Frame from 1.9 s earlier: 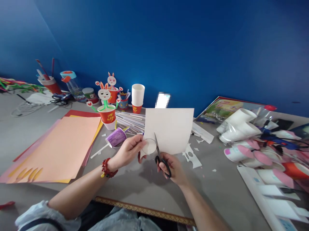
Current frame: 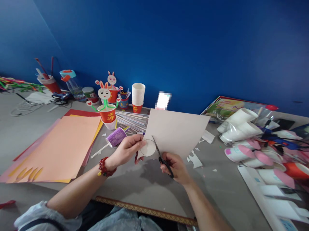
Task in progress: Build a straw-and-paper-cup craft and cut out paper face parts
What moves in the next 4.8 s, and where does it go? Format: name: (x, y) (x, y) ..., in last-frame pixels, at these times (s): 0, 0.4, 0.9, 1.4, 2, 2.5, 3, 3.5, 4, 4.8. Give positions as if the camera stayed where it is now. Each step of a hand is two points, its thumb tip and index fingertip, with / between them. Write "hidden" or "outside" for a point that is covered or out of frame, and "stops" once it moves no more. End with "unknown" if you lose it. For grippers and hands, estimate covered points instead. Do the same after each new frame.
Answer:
black-handled scissors: (160, 157) (160, 157) (159, 158) (160, 158) (161, 159) (166, 174) (162, 168) (159, 159) stops
white paper sheet: (176, 132) (176, 133) (173, 133) (177, 135) (183, 138) (191, 148) (180, 148) (173, 142) (172, 142) (172, 145)
white paper circle: (149, 148) (148, 148) (147, 148) (149, 150) (149, 151) (149, 159) (149, 154) (148, 152) stops
left hand: (147, 141)/(144, 149) (147, 141)/(144, 149) (148, 141)/(145, 148) (148, 142)/(147, 150) (148, 142)/(147, 151) (150, 148)/(149, 157) (152, 150)/(149, 155) (151, 148)/(149, 152) stops
right hand: (160, 165)/(167, 167) (159, 166)/(167, 168) (159, 168)/(165, 168) (160, 169)/(165, 168) (159, 170)/(168, 169) (162, 184)/(173, 185) (159, 175)/(165, 180) (158, 168)/(166, 170) (161, 166)/(165, 169) (159, 168)/(170, 168)

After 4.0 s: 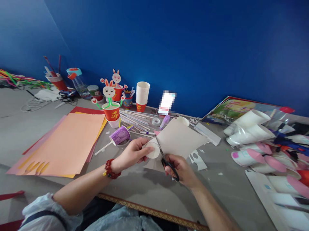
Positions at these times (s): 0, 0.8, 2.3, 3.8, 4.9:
black-handled scissors: (164, 158) (165, 160) (167, 162) (168, 159) (174, 169)
white paper sheet: (176, 143) (176, 145) (173, 153) (167, 165) (168, 175)
white paper circle: (153, 150) (152, 151) (153, 152) (155, 148) (158, 156)
left hand: (155, 146)/(153, 151) (156, 148)/(152, 152) (156, 147)/(153, 153) (156, 146)/(154, 154) (160, 153)/(162, 162)
right hand: (165, 167)/(169, 170) (163, 168)/(173, 169) (166, 170)/(175, 170) (166, 169)/(175, 168) (174, 181)/(180, 181)

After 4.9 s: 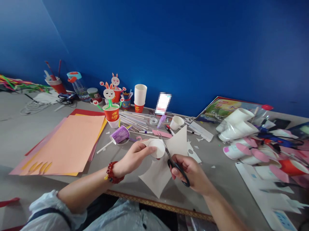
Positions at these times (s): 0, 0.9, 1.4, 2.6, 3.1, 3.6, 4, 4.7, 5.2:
white paper sheet: (165, 164) (163, 164) (159, 168) (158, 168) (157, 166) (155, 167) (153, 170) stops
left hand: (158, 146)/(160, 155) (158, 147)/(160, 157) (158, 148)/(161, 157) (158, 148)/(158, 159) (157, 146)/(155, 156) (157, 145)/(154, 156) (156, 147)/(151, 158) (156, 148)/(153, 157) (155, 147)/(154, 157)
right hand: (171, 168)/(176, 171) (170, 172)/(177, 174) (172, 177)/(174, 178) (174, 177)/(178, 177) (170, 174)/(177, 174) (170, 173)/(177, 173) (173, 177)/(176, 174) (167, 175)/(176, 174) (166, 173)/(178, 172)

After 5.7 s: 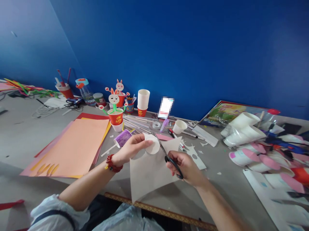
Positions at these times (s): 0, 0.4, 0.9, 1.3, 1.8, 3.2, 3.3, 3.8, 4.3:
black-handled scissors: (167, 156) (162, 153) (163, 152) (163, 150) (163, 148) (165, 148) (165, 148) (166, 148) (167, 149)
white paper sheet: (154, 168) (151, 154) stops
white paper circle: (152, 145) (150, 140) (152, 141) (152, 139) stops
left hand: (151, 139)/(153, 144) (147, 142)/(148, 143) (150, 139)/(145, 146) (150, 138)/(145, 145) (149, 137)/(143, 144) (151, 136)/(146, 143) (150, 136)/(146, 143) (151, 136)/(143, 142) (151, 135)/(143, 141)
right hand: (161, 165)/(174, 166) (155, 157)/(166, 162) (160, 157)/(165, 163) (162, 154)/(166, 162) (162, 152)/(168, 159) (165, 152)/(171, 159) stops

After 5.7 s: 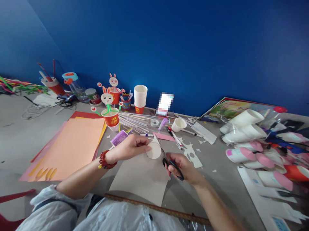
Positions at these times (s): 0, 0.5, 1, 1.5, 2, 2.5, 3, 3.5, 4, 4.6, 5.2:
white paper circle: (154, 150) (154, 150) (154, 150) (154, 149) (154, 149) (156, 146) (153, 143) (153, 147) stops
left hand: (151, 147)/(146, 152) (151, 147)/(146, 152) (151, 147)/(145, 150) (152, 146)/(145, 150) (152, 146)/(145, 149) (152, 145)/(148, 148) (150, 147)/(150, 144) (153, 146)/(152, 153) (153, 146)/(153, 152) (153, 146)/(153, 151) (152, 146)/(150, 152)
right hand: (168, 167)/(169, 169) (169, 167)/(172, 168) (168, 166)/(173, 167) (169, 166)/(175, 167) (169, 167)/(178, 165) (167, 163)/(175, 165) (160, 163)/(168, 166) (162, 166)/(168, 168) (164, 166)/(169, 170) (165, 167)/(172, 169) (163, 168)/(173, 169)

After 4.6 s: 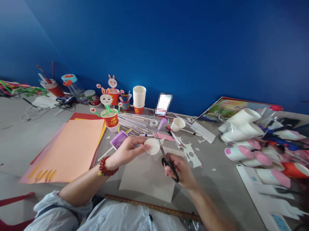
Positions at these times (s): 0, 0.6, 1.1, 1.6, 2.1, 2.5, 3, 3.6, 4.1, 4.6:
right hand: (164, 166)/(171, 168) (162, 167)/(172, 168) (162, 166)/(173, 167) (164, 171)/(171, 170) (163, 169)/(172, 170) (164, 170)/(174, 170) (167, 174)/(170, 172) (169, 174)/(170, 171) (168, 172)/(171, 172) (165, 171)/(173, 170)

